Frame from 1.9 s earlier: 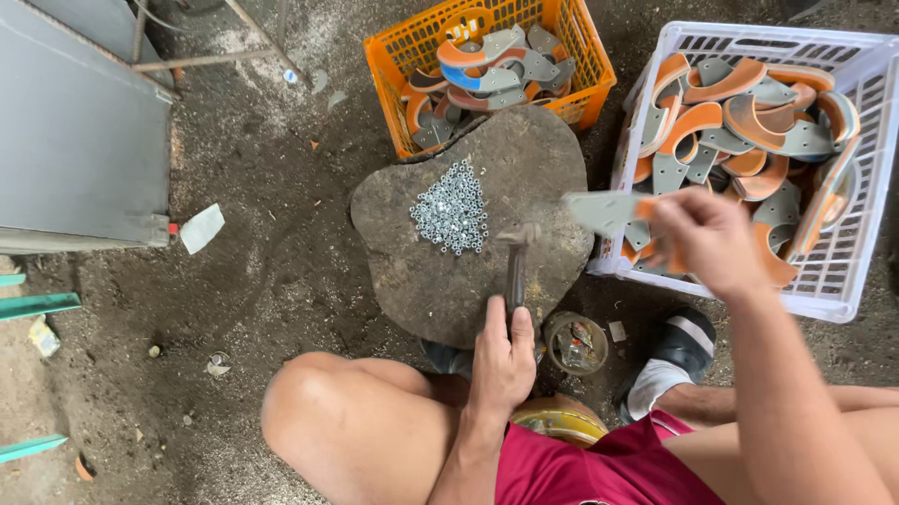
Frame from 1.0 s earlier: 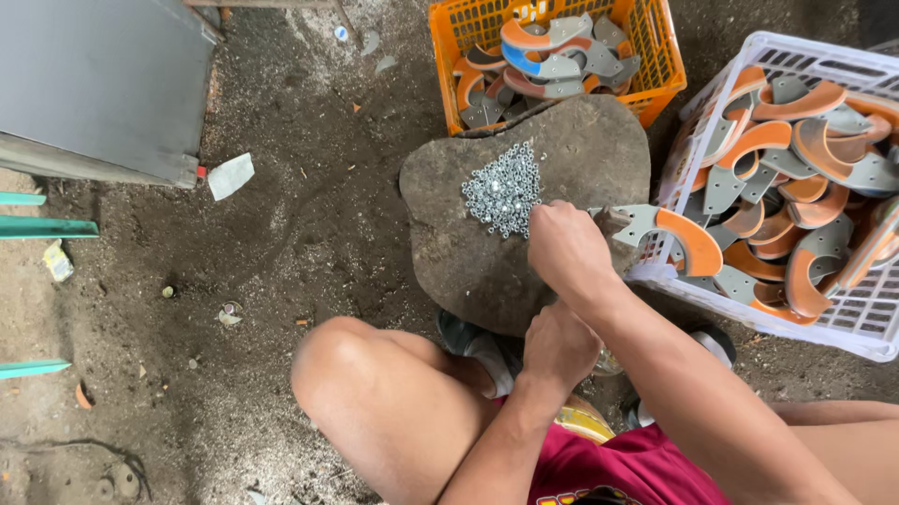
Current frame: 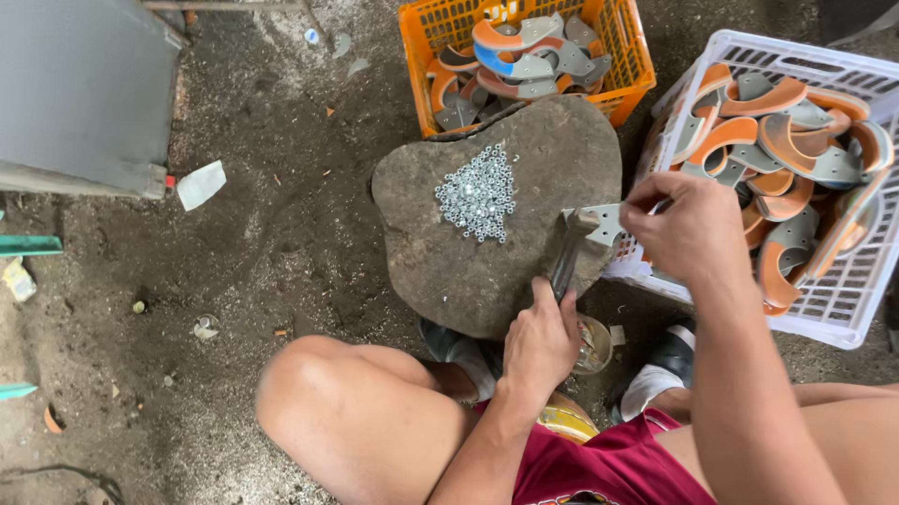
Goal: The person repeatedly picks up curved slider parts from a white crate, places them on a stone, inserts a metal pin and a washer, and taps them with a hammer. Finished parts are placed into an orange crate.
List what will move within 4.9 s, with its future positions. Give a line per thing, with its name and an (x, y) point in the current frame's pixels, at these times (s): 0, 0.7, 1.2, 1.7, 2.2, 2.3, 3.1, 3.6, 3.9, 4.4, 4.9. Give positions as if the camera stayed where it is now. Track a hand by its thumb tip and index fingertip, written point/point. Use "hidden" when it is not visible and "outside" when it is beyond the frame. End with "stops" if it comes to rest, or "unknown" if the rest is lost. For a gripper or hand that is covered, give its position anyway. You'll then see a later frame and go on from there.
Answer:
metal hammer: (566, 258) (568, 257) (564, 256) (615, 257) (606, 249) (592, 245) (566, 276) (595, 231) (589, 230) (581, 242) (572, 254)
curved orange and grey slider part: (615, 222) (618, 220) (638, 215) (660, 216) (649, 215) (648, 215) (640, 218) (640, 218) (640, 218) (640, 218) (620, 208)
left hand: (571, 294)/(548, 293) (571, 292)/(548, 291) (569, 291)/(547, 292) (612, 314)/(593, 295) (606, 294)/(584, 290) (593, 276)/(567, 276) (576, 294)/(556, 302) (579, 320)/(563, 307) (583, 315)/(557, 301) (565, 300)/(556, 292) (574, 288)/(550, 294)
right hand: (627, 216)/(633, 210) (614, 222)/(615, 212) (632, 223)/(644, 199) (637, 232)/(638, 203) (632, 231)/(638, 204) (633, 229)/(637, 203) (565, 238)/(566, 226) (521, 216)/(523, 216) (527, 220)/(526, 210) (519, 240)/(521, 234) (614, 236)/(610, 223)

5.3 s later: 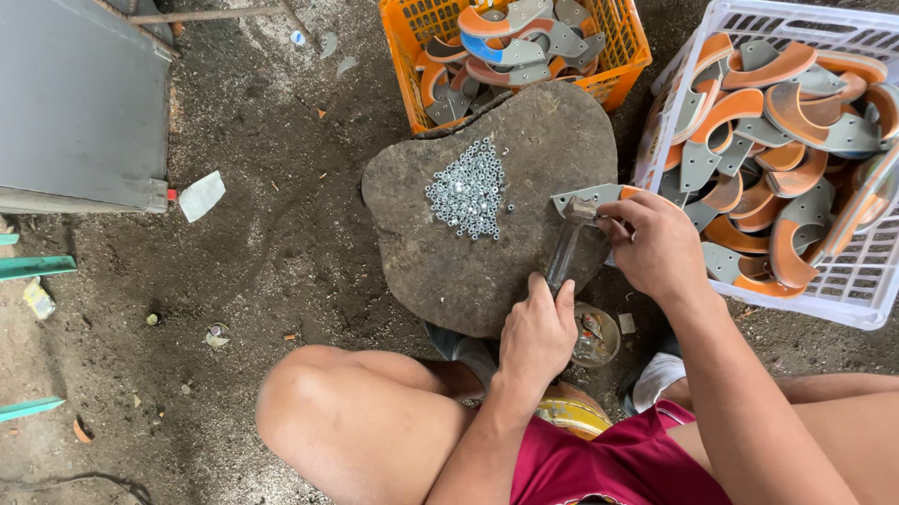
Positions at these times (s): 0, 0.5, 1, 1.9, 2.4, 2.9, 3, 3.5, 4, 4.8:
curved orange and grey slider part: (615, 196) (625, 197) (630, 196) (635, 193) (632, 197) (630, 197) (626, 199) (613, 203) (626, 211) (647, 223)
right hand: (605, 224)/(603, 211) (632, 207)/(634, 188) (627, 208)/(639, 187) (629, 205)/(644, 180) (632, 204)/(646, 179) (628, 212)/(643, 188) (629, 213)/(641, 189) (616, 191)/(622, 163) (510, 214)/(503, 207) (570, 199)/(564, 194)

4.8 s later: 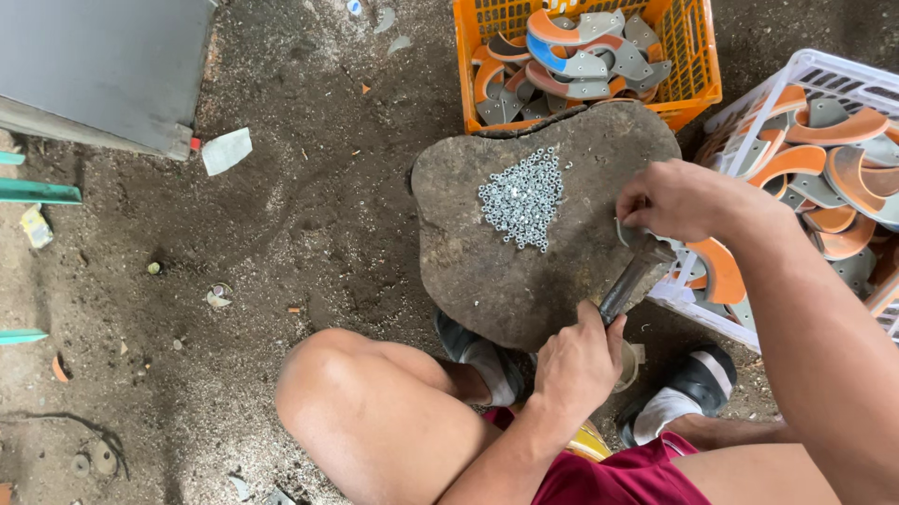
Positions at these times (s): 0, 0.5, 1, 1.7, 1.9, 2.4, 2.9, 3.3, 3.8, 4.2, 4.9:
metal hammer: (631, 281) (631, 280) (629, 280) (650, 269) (626, 262) (616, 253) (621, 249) (573, 292) (588, 297) (588, 304) (603, 277)
curved orange and grey slider part: (707, 257) (707, 257) (689, 242) (702, 249) (700, 250) (703, 251) (699, 254) (707, 197) (662, 64) stops
curved brownish-orange and grey slider part: hidden hidden hidden hidden hidden hidden hidden hidden (779, 246) (782, 244) (677, 251)
left hand: (620, 319)/(593, 326) (622, 320)/(594, 322) (622, 318)/(593, 324) (645, 331)/(627, 327) (624, 293)/(599, 293) (616, 290)/(597, 300) (621, 292)/(598, 303) (581, 336)/(574, 343) (588, 335)/(577, 348) (589, 340)/(569, 348) (603, 315)/(581, 320)
right hand: (632, 223)/(625, 217) (641, 224)/(632, 215) (672, 226)/(688, 217) (667, 248)/(693, 246) (664, 250)/(693, 249) (666, 248)/(694, 249) (664, 252)/(691, 252) (706, 175)/(708, 180) (751, 235)/(781, 237) (768, 253)/(821, 260) (686, 284)/(702, 254)

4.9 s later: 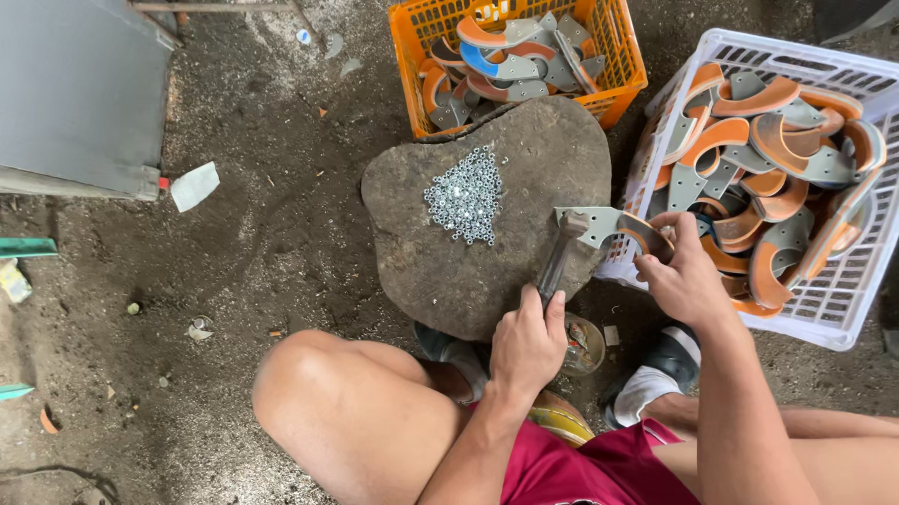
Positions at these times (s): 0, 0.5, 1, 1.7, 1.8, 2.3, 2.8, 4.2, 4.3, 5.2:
metal hammer: (558, 258) (582, 233) (583, 237) (564, 258) (564, 256) (565, 256) (581, 252) (580, 248) (577, 257) (589, 236)
curved brownish-orange and grey slider part: (628, 227) (639, 228) (639, 228) (609, 224) (609, 223) (610, 223) (630, 224) (631, 219) (630, 217) (641, 224)
left hand: (560, 293)/(543, 301) (569, 324)/(566, 325) (571, 327)/(568, 330) (567, 294)/(544, 296) (567, 294)/(544, 298) (568, 293)/(546, 300) (580, 299)/(562, 302) (581, 289)/(561, 292) (576, 293)/(553, 294) (576, 319)/(564, 314)
right hand: (640, 257)/(652, 228) (498, 253)/(506, 250) (492, 243)/(500, 240) (613, 226)/(609, 215) (612, 225)/(607, 213) (614, 225)/(605, 210) (631, 232)/(633, 207) (634, 231)/(634, 207) (637, 227)/(637, 203) (506, 257)/(506, 251)

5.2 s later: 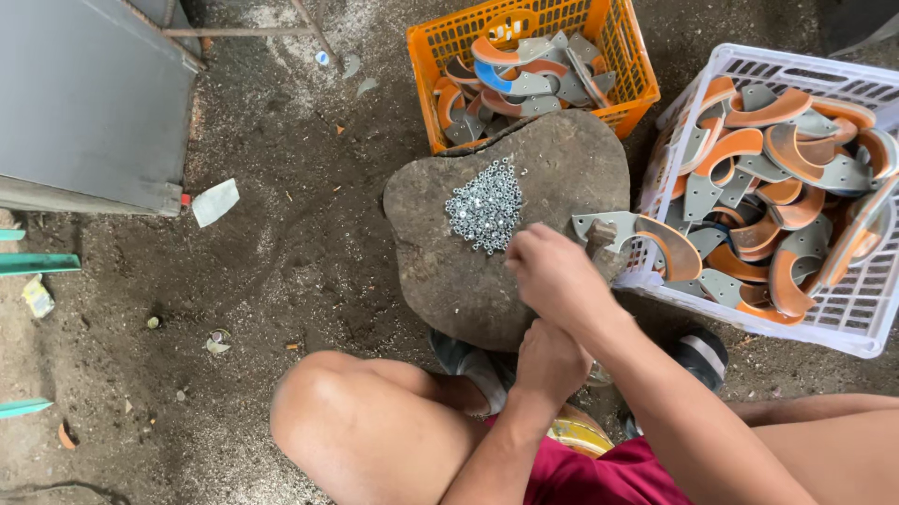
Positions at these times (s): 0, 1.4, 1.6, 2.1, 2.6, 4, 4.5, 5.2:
metal hammer: (597, 243) (581, 264) (583, 264) (582, 257) (597, 258) (593, 284) stops
curved brownish-orange and grey slider part: (648, 230) (635, 221) (636, 224) (641, 221) (642, 218) hidden (663, 254) (663, 254)
left hand: (586, 324)/(574, 320) (582, 301)/(559, 304) (585, 299)/(567, 307) (584, 288)/(566, 295) (594, 292)/(574, 292) (593, 317)/(568, 323) stops
right hand: (517, 263)/(517, 257) (634, 233)/(636, 205) (636, 235)/(640, 211) (640, 234)/(644, 205) (640, 233)/(646, 204) (542, 215)/(528, 209) (510, 229)/(501, 225) (597, 233)/(592, 226)

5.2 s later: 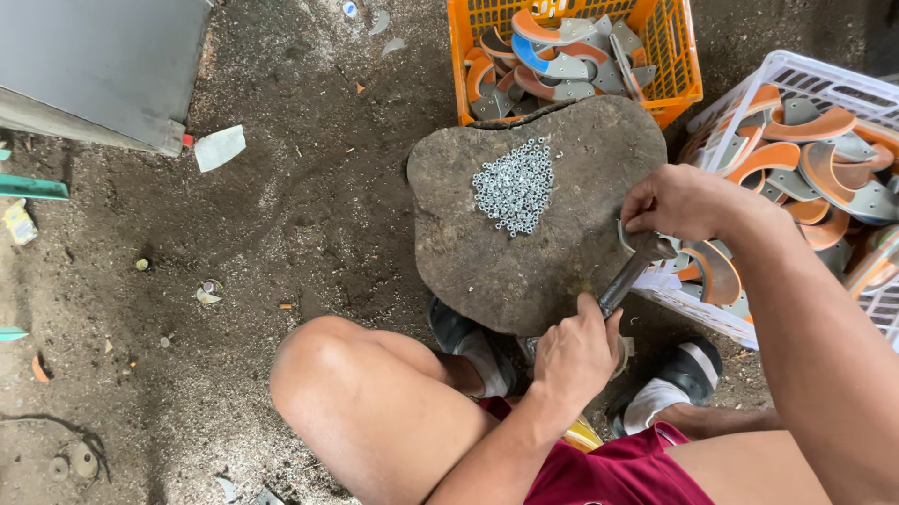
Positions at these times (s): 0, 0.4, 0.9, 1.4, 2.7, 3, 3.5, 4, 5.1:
metal hammer: (628, 276) (629, 279) (624, 277) (626, 274) (612, 238) (612, 252) (586, 279) (589, 288) (608, 269)
curved brownish-orange and grey slider part: (704, 261) (704, 261) (681, 239) (686, 244) (671, 249) (677, 246) (592, 26) stops
curved dark and grey slider part: hidden hidden hidden hidden hidden hidden hidden (820, 267) (674, 247)
left hand: (617, 313)/(591, 318) (619, 314)/(591, 320) (616, 314)/(588, 319) (632, 323)/(615, 322) (612, 297)/(601, 297) (612, 284)/(587, 284) (593, 317)/(574, 325) (594, 320)/(573, 326) (602, 308)/(589, 287)
right hand: (635, 230)/(629, 222) (636, 229)/(634, 221) (667, 238)/(687, 234) (666, 245)/(690, 249) (662, 250)/(690, 250) (665, 248)/(692, 251) (721, 107)/(761, 64) (751, 275)/(814, 275) (682, 248)/(677, 226)

